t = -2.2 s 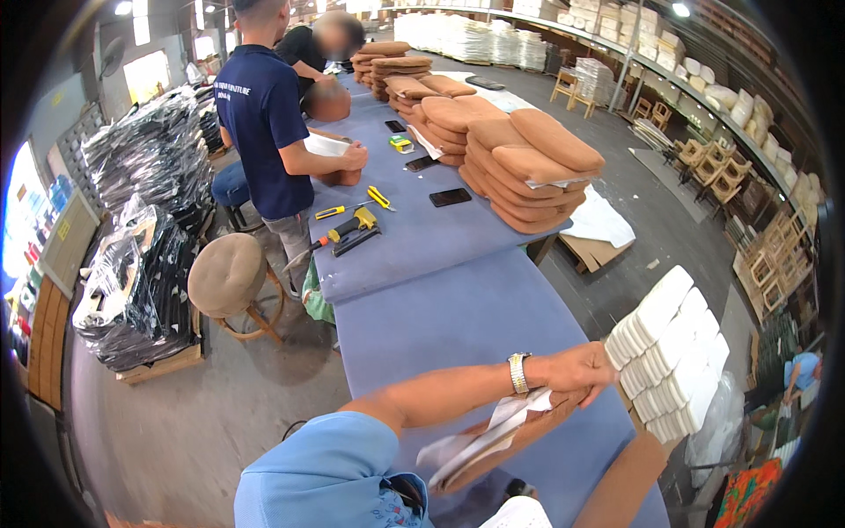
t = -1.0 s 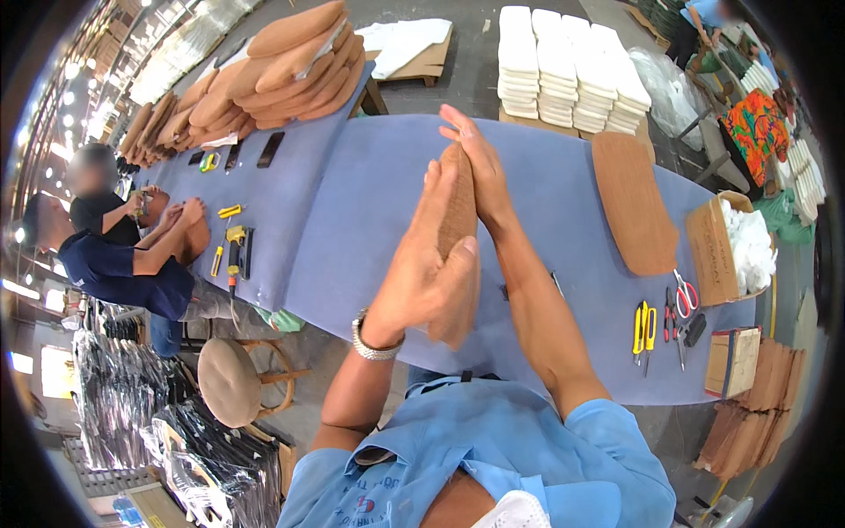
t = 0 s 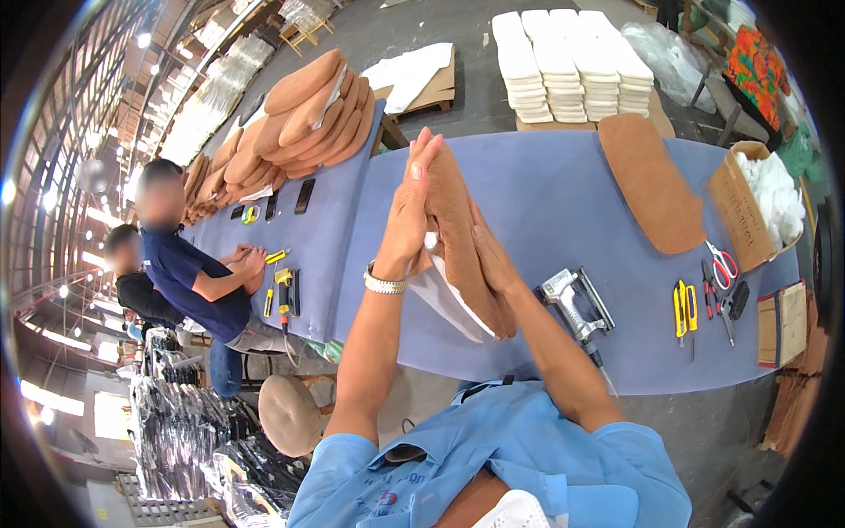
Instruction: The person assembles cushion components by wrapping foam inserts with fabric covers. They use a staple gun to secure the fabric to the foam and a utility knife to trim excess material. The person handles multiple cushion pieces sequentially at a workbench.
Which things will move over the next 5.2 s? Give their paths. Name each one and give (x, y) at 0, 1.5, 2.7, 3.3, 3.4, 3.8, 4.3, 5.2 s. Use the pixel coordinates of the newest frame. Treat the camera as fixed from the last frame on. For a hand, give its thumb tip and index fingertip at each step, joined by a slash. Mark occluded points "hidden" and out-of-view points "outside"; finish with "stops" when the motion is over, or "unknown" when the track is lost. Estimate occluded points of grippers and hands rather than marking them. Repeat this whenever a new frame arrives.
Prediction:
brown fabric-covered cushion with white lining: (457, 240) (424, 358) (512, 325) (517, 327) (516, 329) (525, 328) (511, 320) (505, 325)
left hand: (413, 163)/(440, 142) (347, 408)/(340, 402) (471, 327)/(467, 327) (472, 320)/(473, 326) (475, 319)/(477, 326) (473, 324)/(478, 327) (473, 317)/(476, 327) (522, 249)/(514, 262)
right hand: (475, 222)/(471, 201) (515, 284)/(505, 292) (567, 241)/(566, 237) (484, 314)/(485, 303) (477, 319)/(490, 308) (475, 321)/(498, 314) (473, 277)/(479, 273) (530, 230)/(533, 250)

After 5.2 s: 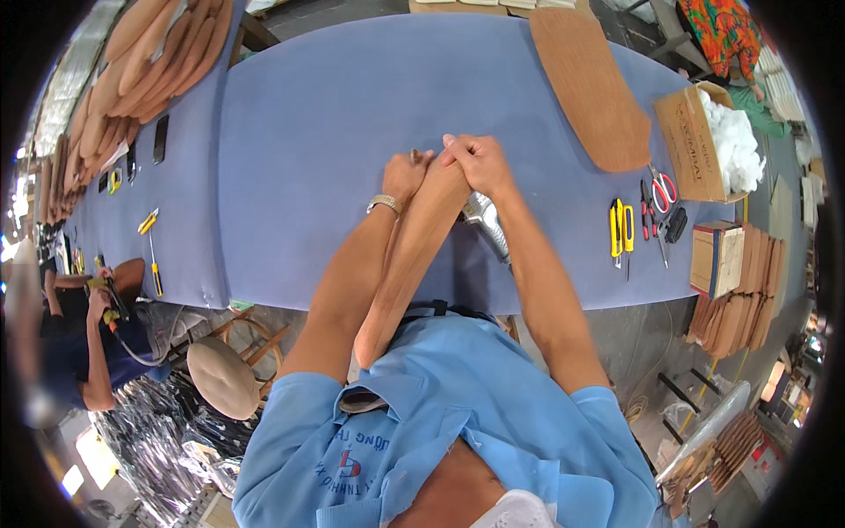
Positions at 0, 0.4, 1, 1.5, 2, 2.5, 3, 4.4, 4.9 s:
brown fabric-covered cushion with white lining: (417, 251) (388, 244) (388, 240) (389, 249) (411, 240) (397, 251) (402, 242) (393, 229) (391, 233)
left hand: (428, 154)/(418, 168) (412, 154)/(408, 176) (413, 164)/(403, 178) (415, 167)/(405, 185) (414, 152)/(406, 168) (372, 251)/(371, 250) (373, 240)/(372, 239) (380, 264)/(377, 228) (394, 279)/(394, 237)
right hand: (443, 139)/(445, 161) (417, 187)/(422, 148) (408, 154)/(419, 151) (416, 169)/(421, 163) (414, 192)/(417, 193) (425, 195)/(426, 194) (410, 222)/(413, 222) (426, 234)/(432, 203) (419, 274)/(434, 239)

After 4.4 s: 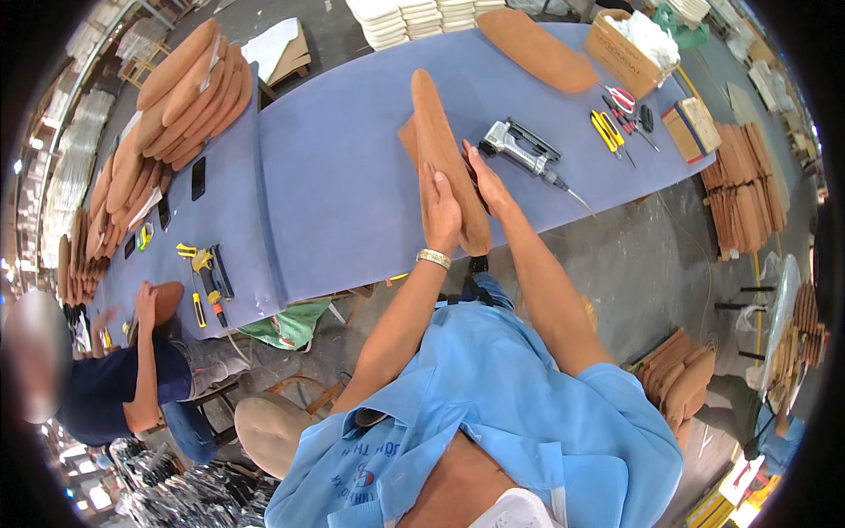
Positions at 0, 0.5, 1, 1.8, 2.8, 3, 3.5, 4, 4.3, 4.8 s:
brown fabric-covered cushion with white lining: (442, 158) (443, 159) (449, 156) (482, 144) (464, 73) (483, 80) (461, 73) (460, 92) (471, 85) (463, 93)
left hand: (443, 173)/(428, 166) (458, 189)/(445, 171) (449, 175)/(429, 159) outside (724, 92)/(715, 66) (490, 6)/outside (454, 108)/(420, 104) (452, 167)/(412, 156) (450, 40)/(407, 34) (425, 38)/(400, 36)
right hand: (470, 148)/(464, 142) (476, 176)/(475, 163) (464, 232)/(488, 201) (470, 103)/(489, 69) (446, 12)/(455, 28) (444, 16)/(448, 31) (429, 2)/(428, 19) (443, 9)/(448, 27) (413, 4)/(416, 27) (385, 7)/(390, 40)

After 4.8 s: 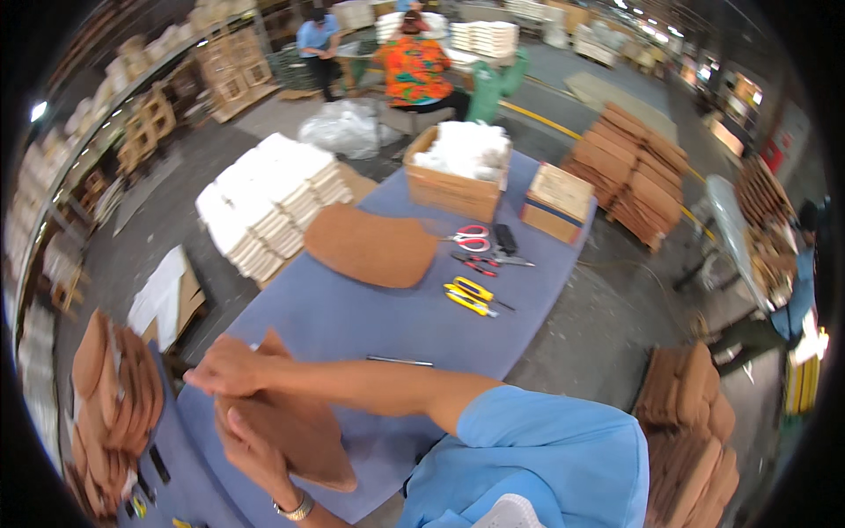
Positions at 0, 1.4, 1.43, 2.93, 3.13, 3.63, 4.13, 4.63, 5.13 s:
brown fabric-covered cushion with white lining: (293, 422) (290, 417) (292, 418) (251, 418) (244, 399) (255, 415) (243, 438) (254, 456) (310, 469)
left hand: (231, 412)/(218, 397) (333, 475)/(315, 480) (329, 482)/(312, 487) (252, 418)/(216, 416) (245, 405)/(210, 398) (252, 403)/(256, 405) (189, 409)/(204, 422) (215, 494)/(247, 495) outside
right hand: (190, 379)/(217, 390) (229, 325)/(241, 349) (234, 322)/(243, 348) (200, 375)/(192, 370) (200, 352)/(198, 357) (198, 347)/(191, 356) (276, 381)/(270, 379) (285, 463)/(265, 448) (365, 505)/(357, 501)

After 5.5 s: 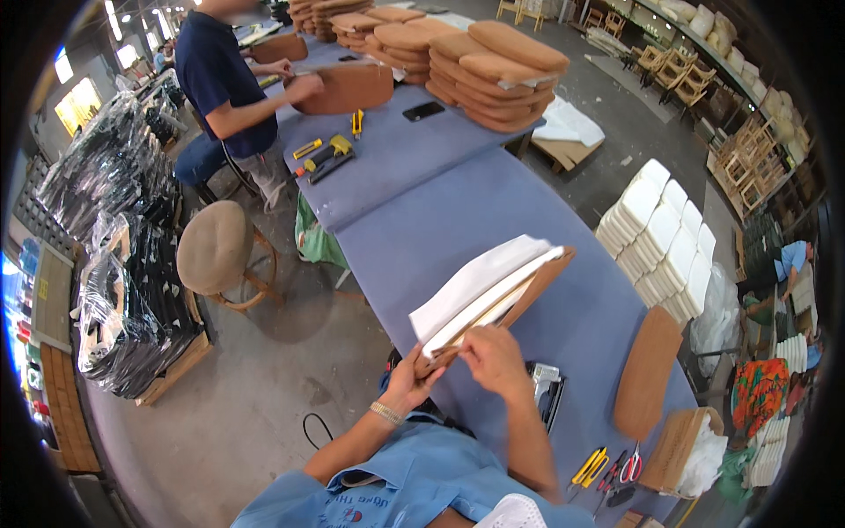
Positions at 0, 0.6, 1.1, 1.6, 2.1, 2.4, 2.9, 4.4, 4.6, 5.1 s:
brown fabric-covered cushion with white lining: (491, 300) (514, 314) (512, 309) (507, 293) (509, 297) (509, 296) (510, 298) (525, 314) (534, 309) (481, 307)
left hand: (417, 343)/(436, 346) (437, 337)/(457, 335) (432, 334)/(452, 336) (428, 324)/(456, 335) (451, 346)/(441, 321) (447, 342)/(439, 320) (449, 346)/(439, 321) (451, 316)/(468, 274) (481, 305)/(488, 264) (465, 294)/(418, 247)
right hand: (463, 350)/(470, 349) (468, 357)/(472, 349) (454, 365)/(456, 350) (458, 330)/(463, 321) (461, 309)/(471, 316) (459, 310)/(470, 318) (463, 315)/(471, 322) (486, 328)/(488, 334) (498, 325)/(501, 327) (509, 327)/(519, 312)

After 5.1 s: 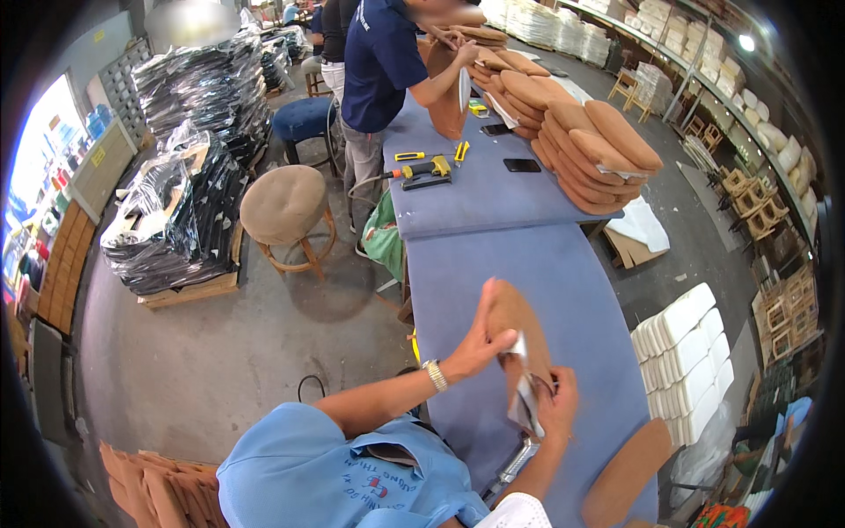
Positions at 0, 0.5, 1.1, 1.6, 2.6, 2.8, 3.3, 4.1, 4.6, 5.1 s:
brown fabric-covered cushion with white lining: (520, 354) (536, 364) (511, 408) (512, 423) (530, 425) (536, 424) (539, 421) (536, 422) stops
yellow utility knife: outside outside outside outside (568, 522) (608, 473) (604, 438) (598, 431) stops
left hand: (515, 335)/(489, 281) (571, 370)/(578, 282) (511, 409)/(526, 377) (554, 401)/(575, 389) (574, 399)/(590, 396) (576, 401)/(586, 400) (567, 397)/(573, 395) stops
right hand: (534, 382)/(547, 373) (580, 348)/(578, 341) (547, 418)/(539, 414) (525, 454)/(524, 453) (563, 509)/(562, 510) (596, 458)/(595, 451) (587, 416)/(592, 414) (577, 413)/(592, 412) stops

